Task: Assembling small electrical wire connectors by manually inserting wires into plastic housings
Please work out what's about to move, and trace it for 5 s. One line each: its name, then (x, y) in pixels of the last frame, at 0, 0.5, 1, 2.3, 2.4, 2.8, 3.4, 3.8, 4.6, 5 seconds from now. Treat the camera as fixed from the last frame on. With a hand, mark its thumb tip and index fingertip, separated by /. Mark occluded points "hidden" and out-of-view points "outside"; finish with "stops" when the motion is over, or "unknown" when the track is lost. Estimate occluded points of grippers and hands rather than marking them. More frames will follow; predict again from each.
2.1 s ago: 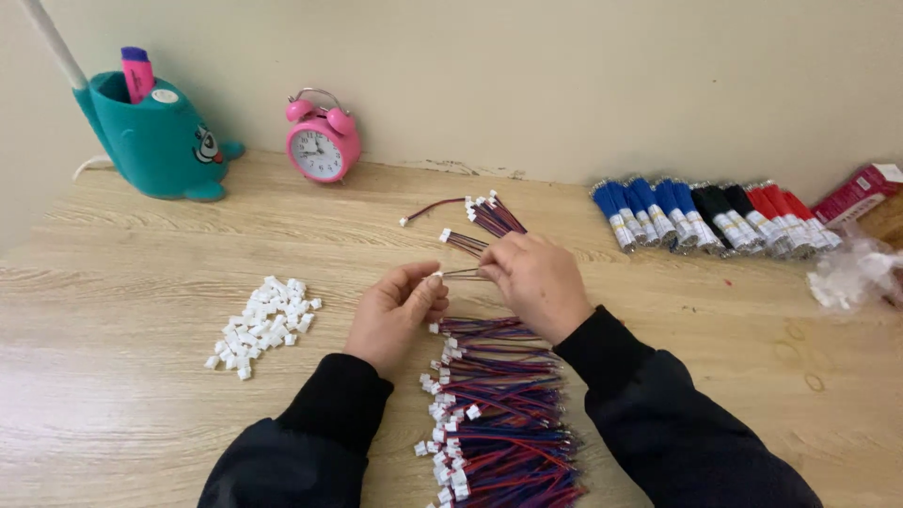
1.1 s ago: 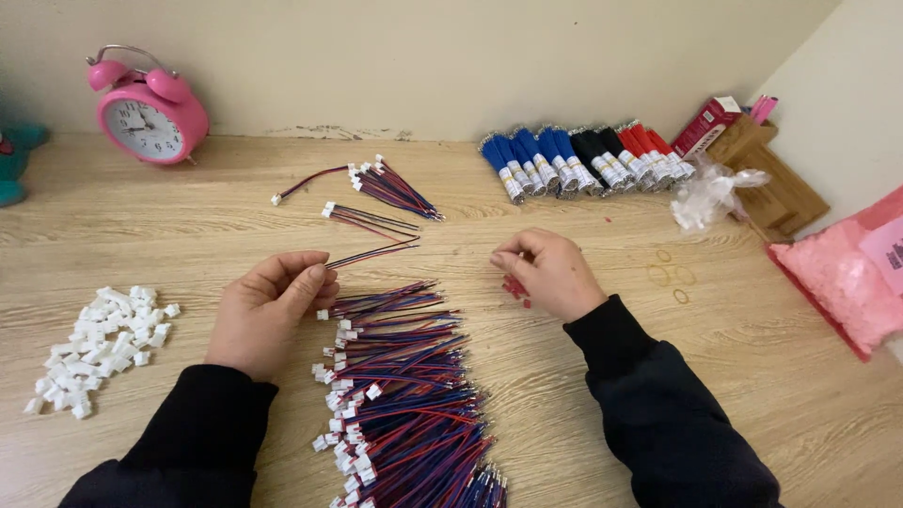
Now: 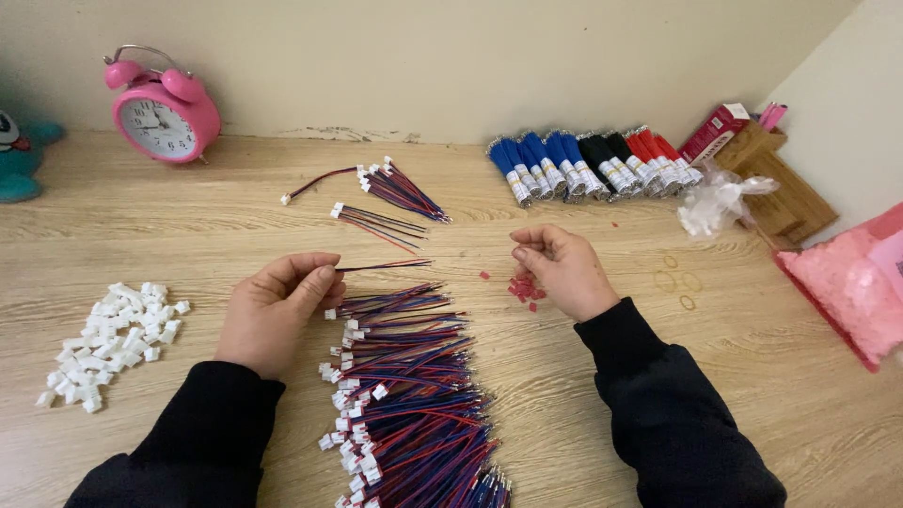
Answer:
three-wire lead with white connector: (374, 265) (377, 268) (350, 266) (362, 270) (363, 270) (369, 273) (370, 271) (370, 272) (375, 273) (390, 294)
tiny red plastic clip: (519, 247) (419, 248) (362, 242) (334, 266) (334, 266) (342, 269) hidden hidden hidden hidden
left hand: (330, 269)/(336, 260) (329, 267)/(333, 257) (332, 265)/(334, 257) (324, 256)/(322, 251) (325, 258)/(322, 253) (333, 264)/(328, 255) (333, 264)/(325, 244) (337, 268)/(330, 247) (339, 269)/(332, 245) (346, 291)/(352, 276)
right hand: (518, 254)/(517, 241) (429, 252)/(418, 242) (365, 246)/(358, 239) (335, 271)/(322, 255) (336, 270)/(322, 258) (341, 273)/(330, 261) (349, 280)/(331, 266) (343, 284)/(330, 271) (349, 277)/(334, 264) (370, 230)/(375, 218)

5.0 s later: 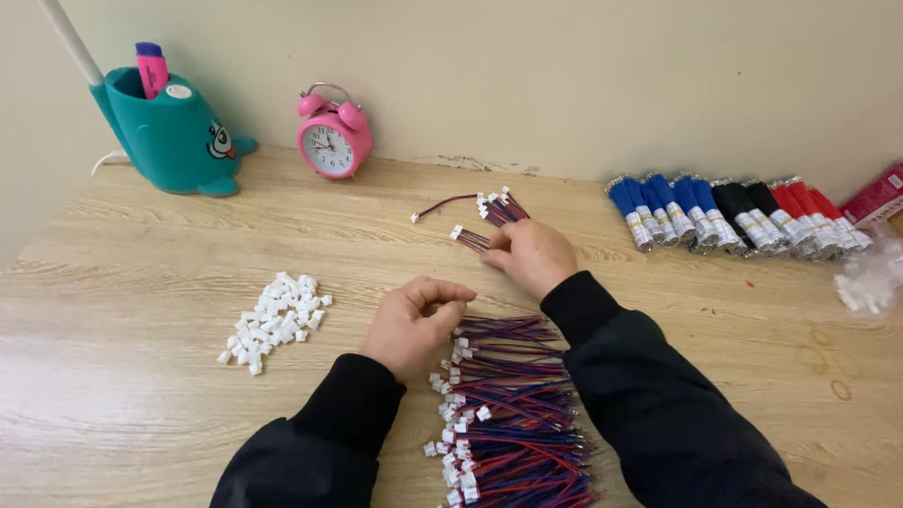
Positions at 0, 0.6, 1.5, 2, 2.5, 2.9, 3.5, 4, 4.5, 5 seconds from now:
three-wire lead with white connector: (477, 246) (472, 277) (485, 273) (473, 284) (482, 290) (487, 296) (489, 295) (488, 299) (495, 296) (497, 316)
tiny red plastic clip: hidden hidden hidden (542, 284) (474, 284) (464, 292) (465, 290) (460, 297) hidden hidden
left hand: (461, 310)/(467, 297) (446, 277)/(445, 262) (439, 278)/(444, 266) (442, 277)/(441, 265) (445, 273)/(437, 255) (450, 275)/(447, 260) (451, 276)/(447, 256) (448, 281)/(443, 254) (457, 288)/(457, 258) (468, 291)/(470, 278)
right hand: (487, 255)/(492, 245) (493, 276)/(499, 272) (588, 318)/(595, 312) (549, 292)/(539, 271) (469, 291)/(468, 275) (460, 295)/(455, 281) (460, 296)/(460, 282) (459, 302)/(458, 285) (468, 297)/(462, 287) (503, 254)/(501, 247)

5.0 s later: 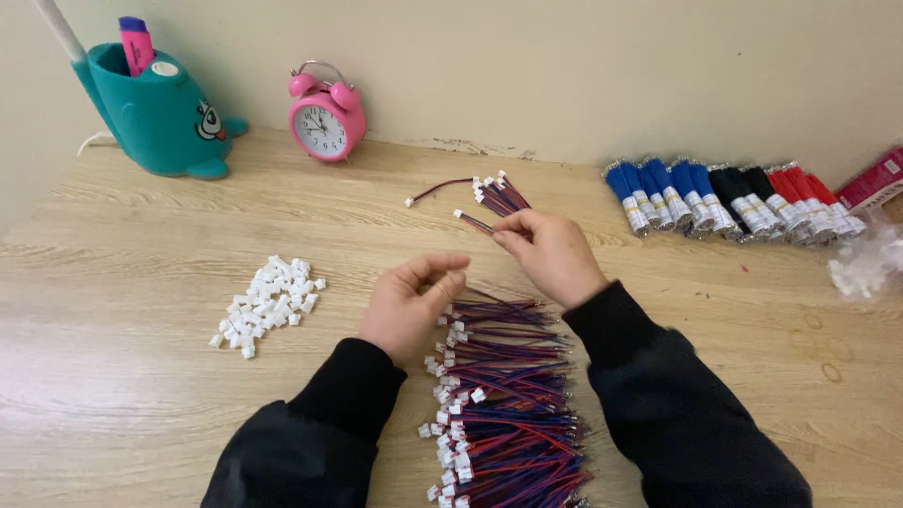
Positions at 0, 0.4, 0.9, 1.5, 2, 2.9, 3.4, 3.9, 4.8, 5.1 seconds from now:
three-wire lead with white connector: (483, 226) (474, 225) (489, 266) (498, 266) (501, 269) (477, 270) (479, 268) (475, 269) (479, 269) (483, 275)
tiny red plastic clip: hidden hidden hidden hidden (622, 289) (498, 255) (453, 268) (479, 248) (455, 269) (456, 273)
left hand: (464, 274)/(466, 262) (452, 270)/(451, 250) (446, 266)/(449, 254) (447, 265)/(451, 255) (450, 266)/(452, 255) (445, 264)/(436, 243) (441, 261)/(434, 239) (440, 260)/(435, 243) (442, 264)/(436, 242) (446, 267)/(440, 244)
right hand: (500, 237)/(498, 230) (485, 232)/(493, 229) (518, 257)/(529, 255) (640, 303)/(642, 301) (631, 287)/(629, 284) (505, 262)/(498, 239) (457, 268)/(457, 264) (481, 245)/(476, 239) (453, 273)/(450, 264) (456, 277)/(452, 263)

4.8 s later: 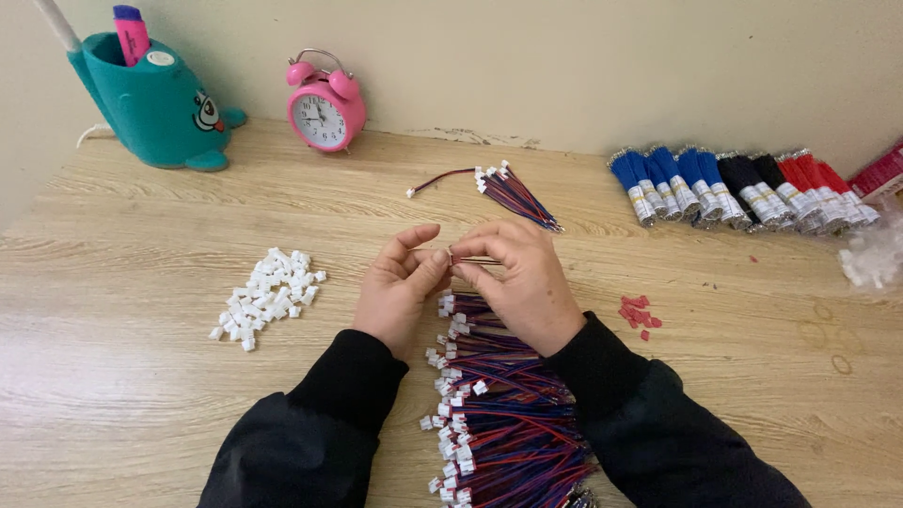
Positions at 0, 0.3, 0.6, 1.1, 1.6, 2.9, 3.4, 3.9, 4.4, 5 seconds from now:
three-wire lead with white connector: (478, 260) (482, 266) (487, 266) (490, 267) (491, 275) hidden hidden hidden hidden hidden
three-wire lead with white connector: hidden hidden hidden hidden hidden (490, 267) (491, 248) (497, 245) (468, 260) (477, 255)
tiny red plastic clip: hidden hidden hidden hidden hidden hidden (648, 332) (636, 307) (480, 250) (456, 255)
left hand: (442, 255)/(436, 233) (445, 259)/(439, 235) (447, 259)/(441, 231) (445, 257)/(439, 226) (454, 262)/(450, 231) (448, 255)/(454, 247) (449, 258)/(450, 241) (450, 258)/(453, 243) (452, 259)/(453, 245) (446, 255)/(442, 240)
right hand: (452, 263)/(449, 255) (456, 268)/(451, 254) (460, 268)/(458, 254) (463, 269)/(454, 262) (464, 274)/(454, 263) (516, 249)/(530, 245) (653, 339)/(652, 327) (642, 312)/(636, 310) (474, 262)/(471, 241) (462, 257)/(459, 248)

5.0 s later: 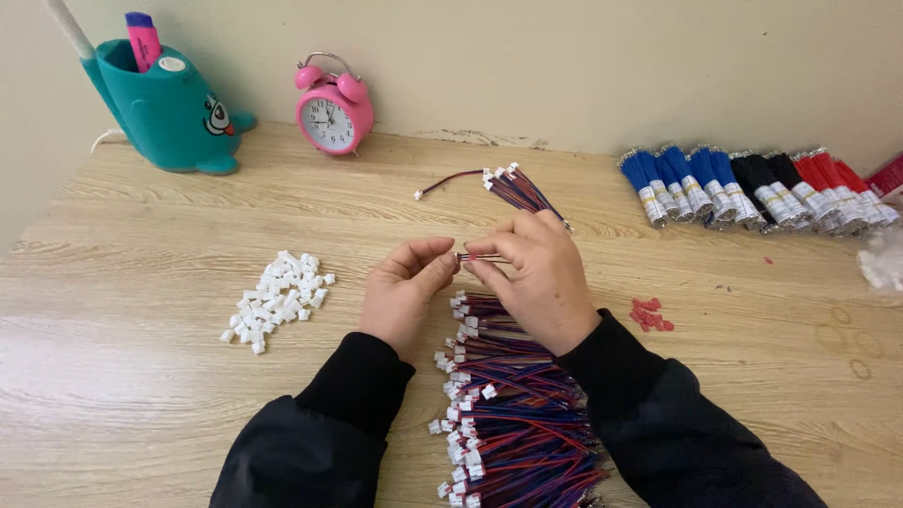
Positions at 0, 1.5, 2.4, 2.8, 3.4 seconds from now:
three-wire lead with white connector: (485, 258) (496, 271) (501, 282) hidden hidden
small bunch of connector leads: hidden hidden (511, 196) (505, 197) (496, 240)
left hand: (454, 258)/(450, 243) (458, 269)/(447, 236) (468, 277)/(477, 262) (462, 269)/(468, 252) (455, 258)/(446, 230)
right hand: (470, 260)/(467, 251) (467, 276)/(466, 266) (526, 216)/(526, 206) (506, 201)/(518, 203) (501, 239)/(508, 236)

